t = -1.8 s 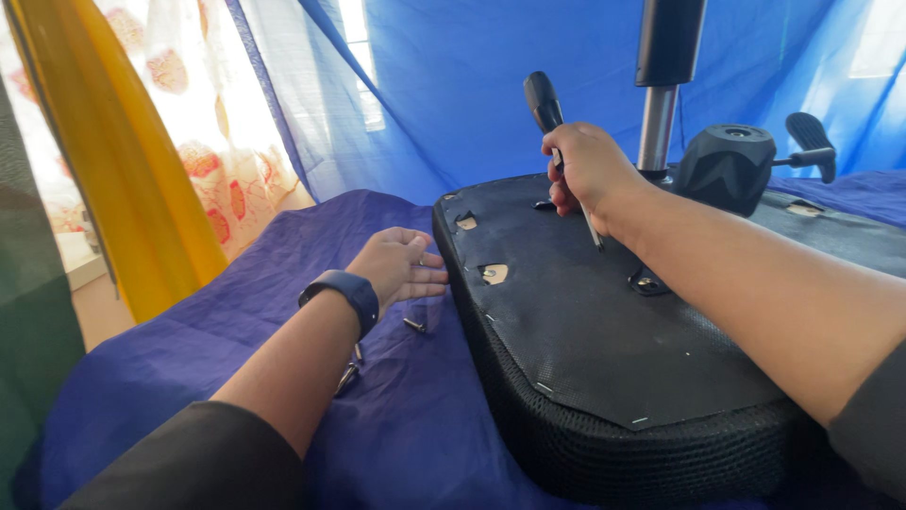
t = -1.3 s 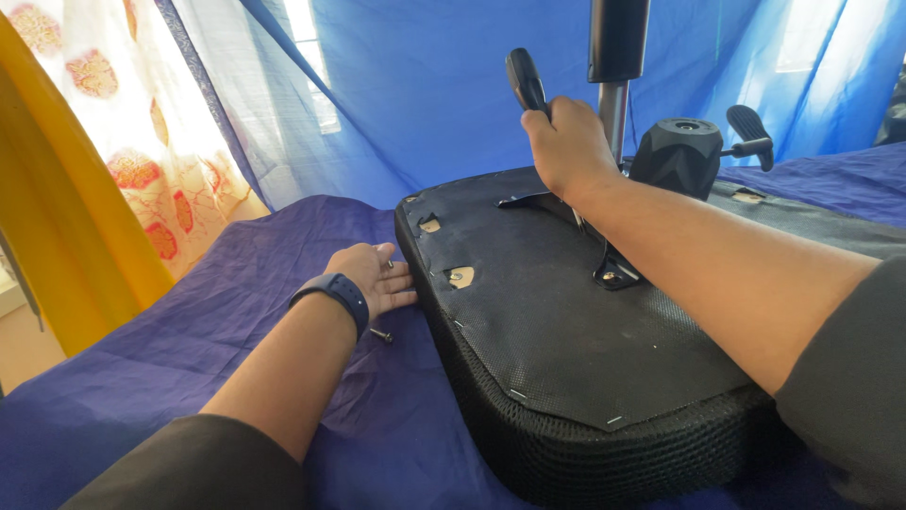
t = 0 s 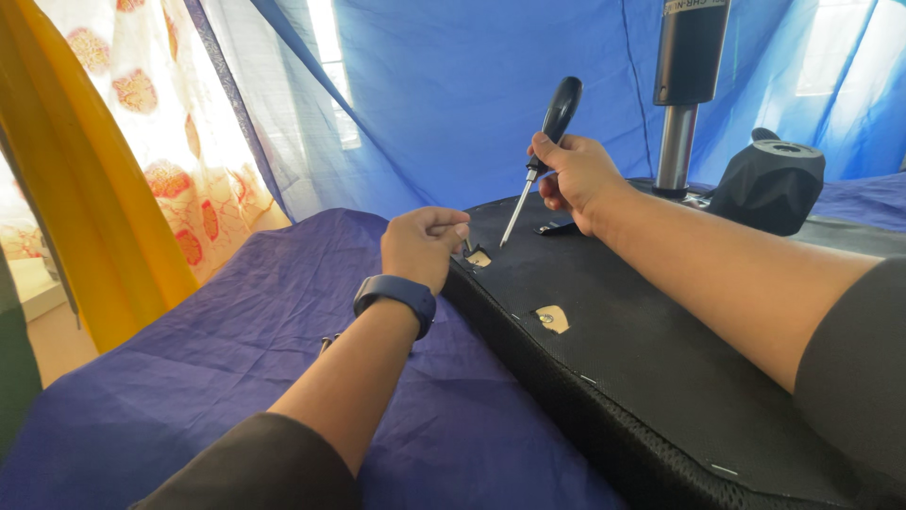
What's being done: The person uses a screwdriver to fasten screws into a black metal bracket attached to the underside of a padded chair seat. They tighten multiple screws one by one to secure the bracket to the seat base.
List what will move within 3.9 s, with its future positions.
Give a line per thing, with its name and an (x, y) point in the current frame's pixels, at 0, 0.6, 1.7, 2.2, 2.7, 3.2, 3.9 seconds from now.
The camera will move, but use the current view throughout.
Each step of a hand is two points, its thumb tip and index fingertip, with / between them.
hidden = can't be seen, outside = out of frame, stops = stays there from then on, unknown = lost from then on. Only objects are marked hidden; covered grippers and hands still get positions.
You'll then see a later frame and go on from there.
black-handled screwdriver: (539, 160) (528, 155) (488, 134) (485, 134) (472, 133) (474, 135) (480, 131)
left hand: (460, 232)/(462, 222) (468, 244)/(475, 227) (472, 246)/(473, 230) (475, 245)/(475, 229) (482, 214)/(483, 216) (481, 209)/(481, 205) (489, 217)/(481, 213)
right hand: (537, 133)/(532, 157) (522, 131)/(520, 152) (481, 105)/(483, 128) (472, 113)/(478, 130) (457, 123)/(459, 140) (464, 143)/(474, 129) (458, 140)/(465, 139)

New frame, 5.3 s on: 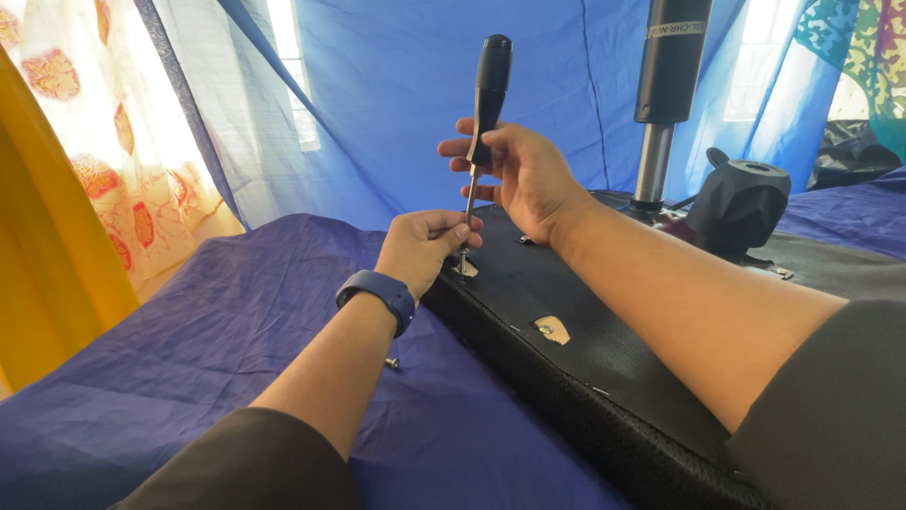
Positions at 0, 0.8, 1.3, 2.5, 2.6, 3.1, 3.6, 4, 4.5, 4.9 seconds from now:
black-handled screwdriver: (480, 146) (464, 149) (460, 145) (452, 153) (460, 151) (459, 144) (438, 147) (455, 144) stops
left hand: (468, 227)/(479, 225) (464, 222)/(474, 225) (467, 228)/(470, 223) (458, 221)/(465, 223) (458, 224)/(467, 225) (463, 234)/(457, 227) (454, 233)/(465, 229) (466, 235)/(460, 230) (460, 238)/(461, 228) (459, 234)/(468, 219)
right hand: (488, 133)/(459, 124) (459, 151)/(456, 138) (445, 153)/(444, 144) (466, 153)/(445, 145) (467, 145)/(453, 150) (433, 155)/(461, 143) (441, 146)/(427, 139) (433, 161)/(446, 133) (431, 161)/(447, 144) (444, 152)/(451, 144)

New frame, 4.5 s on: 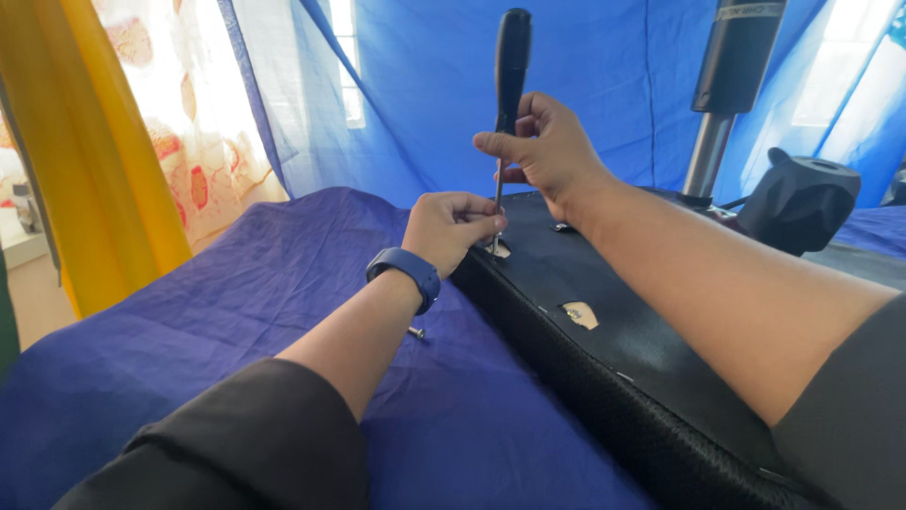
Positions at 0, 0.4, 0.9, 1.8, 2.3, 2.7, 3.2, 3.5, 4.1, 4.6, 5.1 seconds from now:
left hand: (498, 220)/(499, 211) (498, 216)/(508, 203) (498, 205)/(505, 205) (505, 206)/(507, 208) (504, 192)/(507, 199) (502, 207)/(509, 203) (501, 202)/(501, 191) (507, 206)/(499, 188) (500, 198)/(503, 193) (507, 210)/(500, 199) (501, 209)/(501, 198)
right hand: (477, 140)/(494, 123) (491, 131)/(499, 124) (501, 114)/(494, 128) (499, 128)/(498, 130) (498, 128)/(493, 129) (501, 126)/(496, 131) (492, 139)/(512, 113) (496, 128)/(516, 118) (511, 119)/(495, 111) (494, 128)/(500, 137) (503, 124)/(499, 125)

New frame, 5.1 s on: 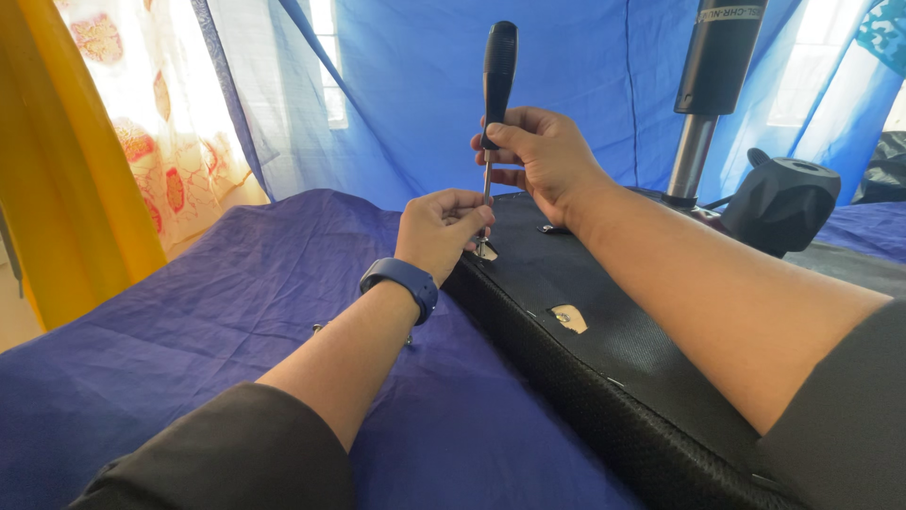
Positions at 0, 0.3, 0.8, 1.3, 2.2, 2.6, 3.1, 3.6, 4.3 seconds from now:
right hand: (491, 129)/(487, 129) (470, 131)/(478, 119) (468, 139)/(484, 123) (479, 131)/(477, 128) (495, 121)/(485, 124) (466, 148)/(484, 133) (472, 142)/(495, 130) (496, 113)/(490, 120) (483, 121)/(477, 122)

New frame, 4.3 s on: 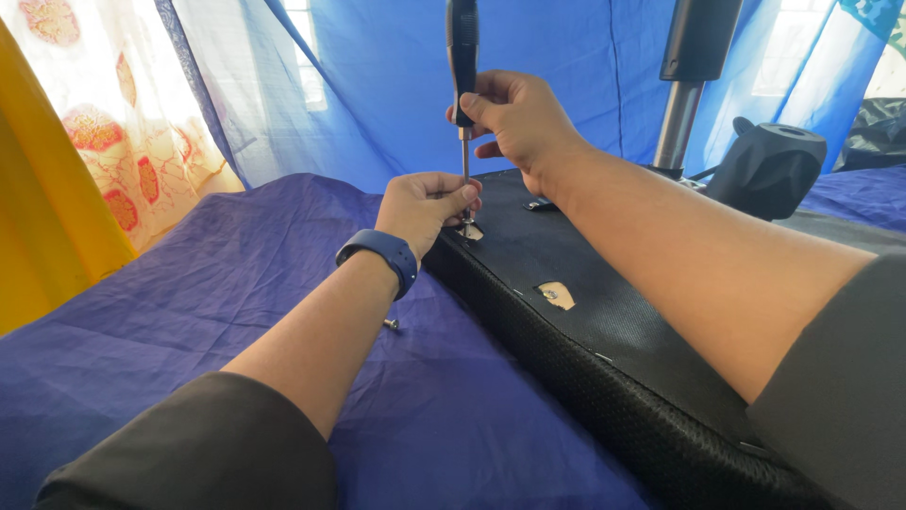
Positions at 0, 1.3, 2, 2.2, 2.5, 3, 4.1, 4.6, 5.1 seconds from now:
black-handled screwdriver: (464, 103) (466, 107) (485, 108) (485, 109) (489, 104) (478, 105) (457, 110) (449, 108) (470, 111)
right hand: (462, 96)/(456, 98) (465, 92)/(451, 92) (464, 96)/(473, 95) (481, 100)/(474, 97) (462, 111)/(497, 101) (475, 94)/(474, 98) (439, 133)/(466, 121) (450, 106)/(441, 112) (447, 126)/(481, 127)

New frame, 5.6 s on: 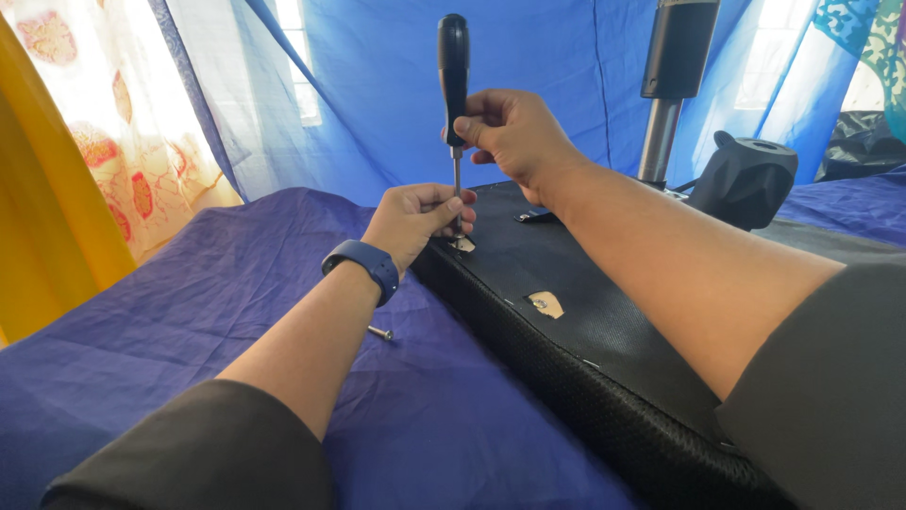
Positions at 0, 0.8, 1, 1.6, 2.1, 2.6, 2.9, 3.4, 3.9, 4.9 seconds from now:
black-handled screwdriver: (456, 125) (445, 127) (440, 126) (430, 127) (447, 126) (453, 127) (452, 120) (450, 126) (452, 125) (462, 125)
right hand: (455, 121)/(450, 121) (450, 130)/(439, 123) (441, 138)/(443, 133) (445, 128)/(437, 118) (442, 131)/(435, 122) (445, 135)/(459, 131) (436, 138)/(462, 127) (450, 121)/(447, 121) (442, 115)/(443, 127) (435, 134)/(446, 137)

